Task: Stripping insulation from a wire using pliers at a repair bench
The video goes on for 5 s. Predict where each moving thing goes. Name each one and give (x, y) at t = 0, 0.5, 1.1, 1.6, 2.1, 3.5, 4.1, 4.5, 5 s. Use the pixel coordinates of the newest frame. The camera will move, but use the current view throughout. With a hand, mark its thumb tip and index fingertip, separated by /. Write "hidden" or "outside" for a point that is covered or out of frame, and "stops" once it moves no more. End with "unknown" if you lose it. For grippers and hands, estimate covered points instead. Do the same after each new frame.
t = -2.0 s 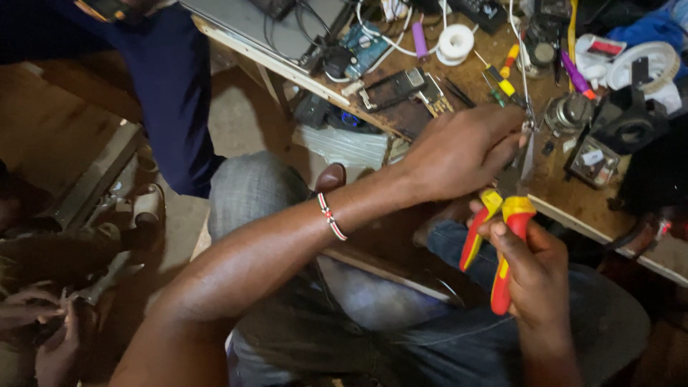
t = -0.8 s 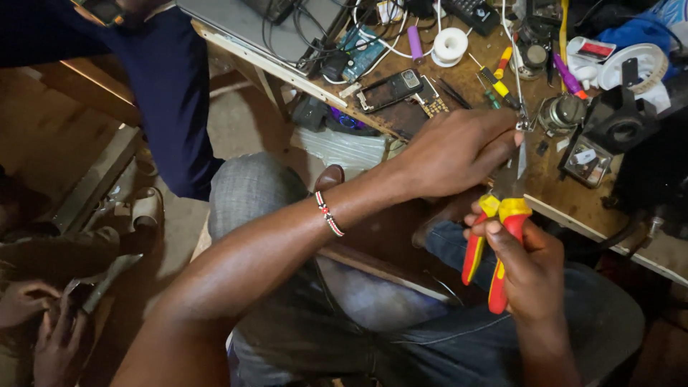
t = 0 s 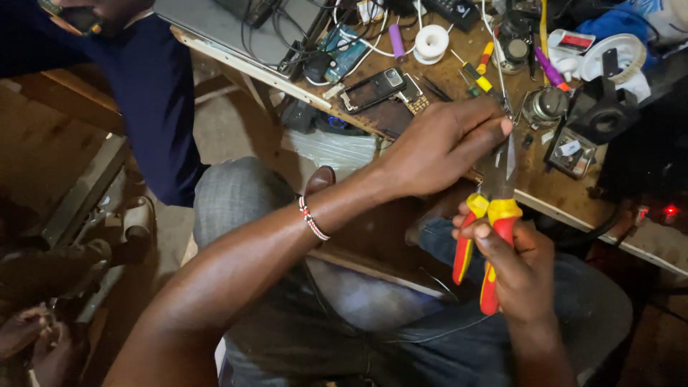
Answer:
short white wire: (506, 120) (510, 119) (511, 120) hidden hidden (506, 131) stops
left hand: (506, 126)/(480, 142) (503, 131)/(487, 144) (505, 133)/(493, 137) (514, 128)/(491, 156) (509, 139)/(488, 156) (496, 139)/(494, 136) (494, 144)/(494, 135) stops
right hand: (480, 230)/(463, 230) (486, 228)/(464, 228) (483, 222)/(469, 213) (492, 233)/(469, 235) (491, 238)/(472, 244) (486, 227)/(471, 223) (482, 225)/(471, 209) stops

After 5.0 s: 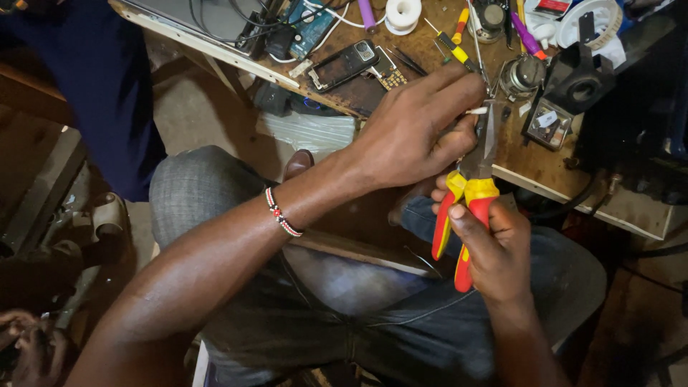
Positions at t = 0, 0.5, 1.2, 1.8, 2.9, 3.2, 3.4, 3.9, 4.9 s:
left hand: (463, 124)/(467, 108) (462, 127)/(466, 112) (480, 109)/(450, 124) (478, 114)/(456, 124) (478, 119)/(463, 123) (485, 124)/(463, 128) (480, 119)/(457, 130) (480, 121)/(456, 128) (477, 111)/(455, 140)

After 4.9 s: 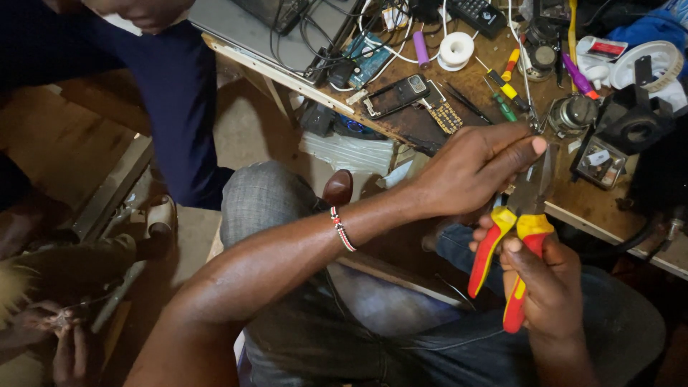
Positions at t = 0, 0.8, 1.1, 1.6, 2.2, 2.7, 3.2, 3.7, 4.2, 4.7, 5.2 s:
red and yellow pliers: (521, 217) (518, 212) (518, 213) (521, 211) (522, 215) (520, 216) (521, 221) (522, 220) (542, 213) (523, 212) (521, 213)
left hand: (540, 146)/(513, 170) (535, 140)/(511, 160) (538, 136)/(514, 157) (535, 132)/(525, 164) (545, 136)/(523, 176) (543, 140)/(521, 176) (541, 144)/(536, 170) (536, 147)/(531, 162) (533, 144)/(535, 156) (534, 145)/(534, 143) (531, 154)/(524, 147)
right hand: (513, 244)/(498, 218) (501, 237)/(489, 218) (505, 236)/(492, 214) (508, 233)/(493, 217) (507, 234)/(493, 222) (505, 235)/(489, 226) (509, 244)/(493, 233) (514, 250)/(498, 233) (529, 243)/(515, 222) (498, 247)/(493, 230) (503, 242)/(490, 224)

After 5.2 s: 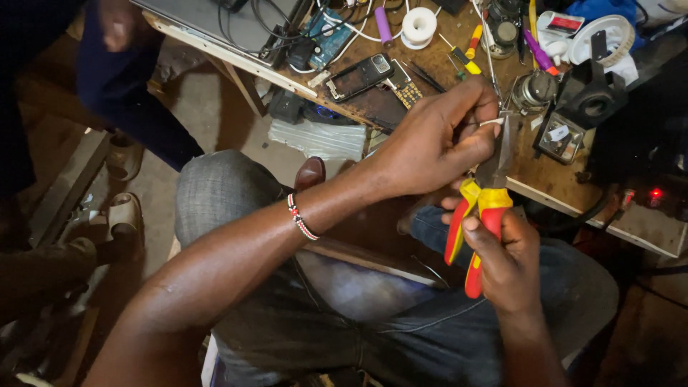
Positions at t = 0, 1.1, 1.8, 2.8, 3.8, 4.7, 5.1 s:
left hand: (490, 130)/(483, 123) (502, 120)/(476, 138) (498, 121)/(469, 143) (498, 118)/(466, 143) (491, 121)/(480, 126) (496, 124)/(480, 127) (496, 124)/(484, 125)

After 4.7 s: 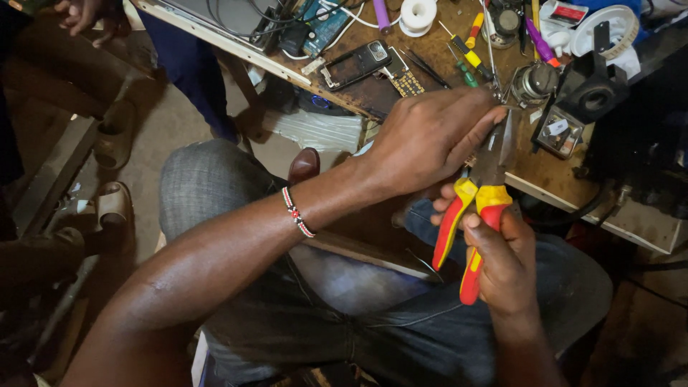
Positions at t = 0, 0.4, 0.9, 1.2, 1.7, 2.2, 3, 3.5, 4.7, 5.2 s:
left hand: (495, 117)/(478, 121) (495, 118)/(483, 118) (496, 120)/(483, 120) (495, 121)/(486, 119) (496, 120)/(480, 119) (494, 118)/(481, 116) (491, 101)/(473, 135) (493, 108)/(477, 137) (499, 128)/(494, 117) (499, 134)/(500, 116)

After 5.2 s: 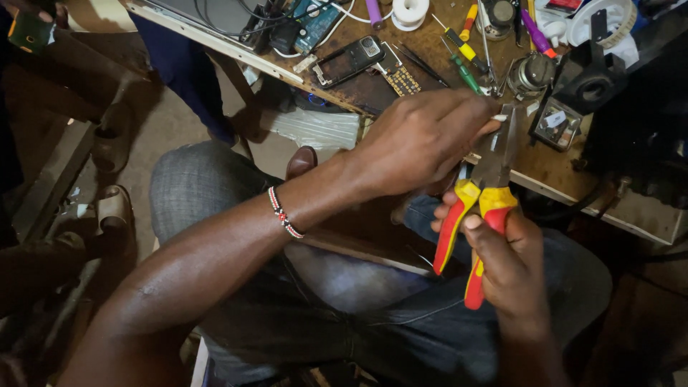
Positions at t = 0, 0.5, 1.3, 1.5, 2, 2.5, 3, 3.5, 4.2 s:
red and yellow pliers: (485, 190) (488, 185) (488, 183) (482, 184) (485, 184) (483, 186) (486, 197) (497, 211) (506, 214)
short white wire: (498, 117) (501, 108) (503, 107) (500, 107) (499, 106) (500, 108) (510, 118) (517, 134) (535, 139)
left hand: (490, 131)/(491, 112) (491, 118)/(488, 109) (494, 119)/(493, 111) (494, 117)/(493, 105) (494, 113)/(486, 107) (496, 116)/(484, 109) (504, 122)/(489, 116) (522, 155)/(498, 124) (496, 112)/(487, 125)
right hand: (471, 219)/(455, 196) (477, 221)/(456, 212) (467, 237)/(455, 204) (463, 237)/(450, 206) (473, 233)/(456, 217) (469, 234)/(458, 222) (475, 246)/(462, 241) (496, 264)/(475, 253) (501, 266)/(481, 258)

